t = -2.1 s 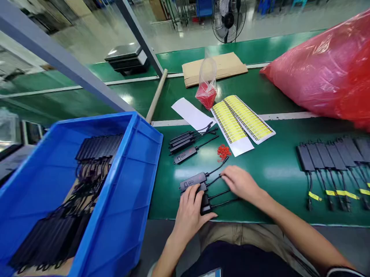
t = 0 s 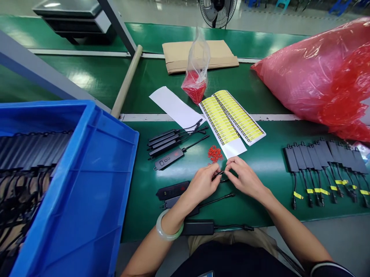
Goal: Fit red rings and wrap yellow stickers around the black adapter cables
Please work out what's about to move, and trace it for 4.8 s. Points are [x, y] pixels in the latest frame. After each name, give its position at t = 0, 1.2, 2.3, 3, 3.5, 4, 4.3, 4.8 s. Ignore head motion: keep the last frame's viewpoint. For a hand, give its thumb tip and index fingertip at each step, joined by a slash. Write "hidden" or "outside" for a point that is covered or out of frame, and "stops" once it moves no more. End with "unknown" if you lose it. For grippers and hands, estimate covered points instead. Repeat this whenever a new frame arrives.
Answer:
left hand: [220, 176]/[221, 177] [226, 177]/[226, 175] [221, 178]/[222, 179] [226, 193]/[228, 194] [226, 184]/[230, 179] [228, 185]/[230, 185] [228, 183]/[230, 182] [225, 182]/[230, 178]
right hand: [227, 170]/[226, 173] [227, 159]/[224, 163] [227, 173]/[224, 172] [226, 161]/[223, 163] [231, 176]/[230, 177] stops

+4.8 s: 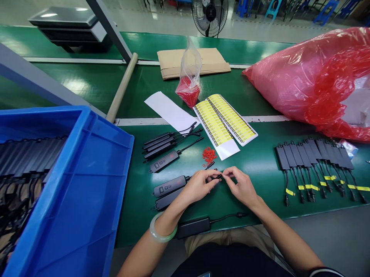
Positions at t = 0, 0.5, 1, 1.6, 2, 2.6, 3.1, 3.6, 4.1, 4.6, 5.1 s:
black adapter with cable: [189, 211] [189, 211] [189, 211] [165, 209] [174, 210] stops
black adapter with cable: [194, 227] [194, 227] [194, 227] [194, 227] [192, 229] [188, 231] [187, 229] [190, 225] [187, 225] stops
black adapter with cable: [164, 162] [164, 162] [164, 162] [164, 162] [164, 162] [164, 162] [164, 162] [164, 162] [163, 162] [160, 165] [159, 167]
left hand: [219, 181]/[224, 177] [219, 180]/[223, 175] [219, 185]/[222, 184] [221, 190]/[221, 187] [234, 203]/[231, 201] [243, 204]/[242, 202] [242, 200]/[243, 199] [233, 189]/[234, 189] [202, 140]/[204, 139] [208, 146]/[208, 146] [207, 146]/[211, 145]
right hand: [225, 176]/[224, 177] [225, 177]/[222, 179] [221, 175]/[218, 176] [203, 163]/[202, 165] [238, 178]/[238, 180] [250, 198]/[248, 201] [247, 198]/[246, 199] [238, 180]/[236, 182] [218, 155]/[217, 156] [219, 147]/[217, 149] [213, 142]/[211, 143]

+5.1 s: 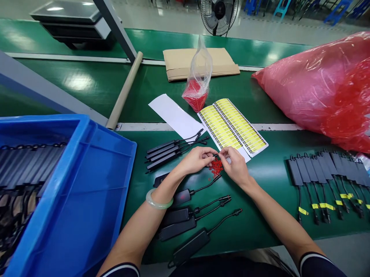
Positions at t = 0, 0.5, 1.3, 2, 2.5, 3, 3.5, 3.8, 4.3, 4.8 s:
black adapter with cable: [162, 180] [163, 183] [178, 178] stops
black adapter with cable: [163, 161] [163, 161] [162, 162] [157, 168] [158, 173] stops
left hand: [215, 159]/[219, 157] [211, 159]/[214, 160] [207, 143]/[208, 143] [209, 146]/[210, 143] [209, 146]/[213, 142] [205, 145]/[206, 143] [207, 150]/[207, 148] [210, 149]/[209, 149] [212, 152]/[215, 148] [209, 152]/[210, 151]
right hand: [222, 155]/[220, 156] [216, 159]/[213, 159] [220, 151]/[217, 153] [215, 140]/[211, 140] [213, 141]/[211, 139] [214, 146]/[210, 141] [230, 161]/[228, 161] [231, 162]/[228, 165] [216, 147]/[213, 147] [213, 150]/[210, 149]

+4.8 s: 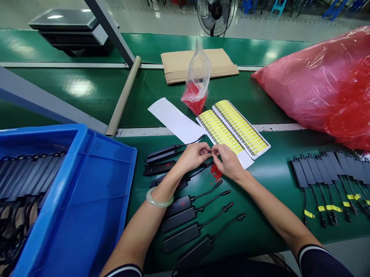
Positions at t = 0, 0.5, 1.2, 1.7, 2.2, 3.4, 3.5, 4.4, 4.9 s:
left hand: [210, 156]/[211, 155] [200, 163]/[203, 164] [205, 157]/[205, 157] [208, 155]/[208, 157] [206, 153]/[208, 153] [205, 151]/[208, 147] [205, 152]/[209, 145] [207, 153]/[205, 150] [204, 150]/[206, 149]
right hand: [214, 154]/[211, 154] [212, 163]/[211, 161] [216, 152]/[213, 152] [210, 155]/[207, 153] [228, 163]/[226, 165] [212, 145]/[208, 145] [210, 145]/[207, 144] [213, 150]/[208, 145] [226, 159]/[224, 162]

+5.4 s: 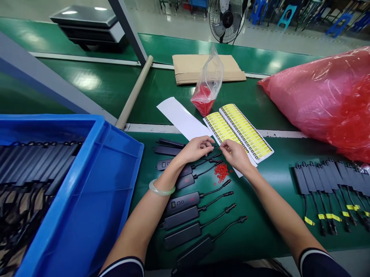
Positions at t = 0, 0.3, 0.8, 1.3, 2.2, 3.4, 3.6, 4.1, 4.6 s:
black adapter with cable: [196, 252] [196, 252] [196, 252] [196, 252] [196, 252] [196, 252] [196, 252] [205, 250] outside
partly used yellow sticker sheet: [228, 138] [228, 138] [228, 138] [232, 143] [235, 148] [249, 165] [248, 164] [254, 170] [254, 170]
full yellow sticker sheet: [247, 132] [247, 132] [247, 132] [249, 131] [256, 135] [260, 138] stops
yellow sticker: hidden hidden hidden hidden hidden hidden hidden [318, 205] [295, 206]
left hand: [213, 149]/[215, 145] [214, 149]/[218, 147] [211, 149]/[212, 149] [235, 164]/[236, 153] [243, 177]/[242, 151] [255, 202]/[253, 168] [255, 202]/[254, 167] [232, 250]/[230, 242] [259, 255]/[254, 258]
right hand: [223, 148]/[221, 150] [219, 145]/[218, 145] [223, 150]/[220, 146] [248, 156]/[249, 151] [249, 159]/[251, 154] [268, 173]/[267, 163] [263, 173]/[258, 165] [325, 221]/[320, 216] [298, 243]/[294, 215]

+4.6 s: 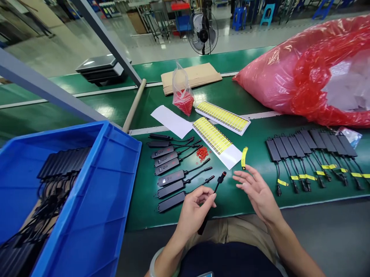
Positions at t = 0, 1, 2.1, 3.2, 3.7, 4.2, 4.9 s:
black adapter with cable: [203, 222] [216, 215] [212, 223] [217, 216] [216, 212] [215, 204] [216, 203]
yellow sticker: [244, 158] [237, 150] [239, 141] [215, 185] [215, 199] [215, 194] [216, 191]
left hand: [216, 194]/[214, 199] [224, 195]/[225, 200] [216, 197]/[219, 196] [216, 197]/[217, 193] [217, 202]/[224, 195] [204, 199]/[205, 202] [207, 188]/[208, 194]
right hand: [244, 181]/[246, 166] [232, 177]/[239, 161] [233, 161]/[241, 145] [215, 185]/[227, 184] [219, 193]/[221, 191] [223, 190]/[225, 193] [224, 191]/[227, 194]

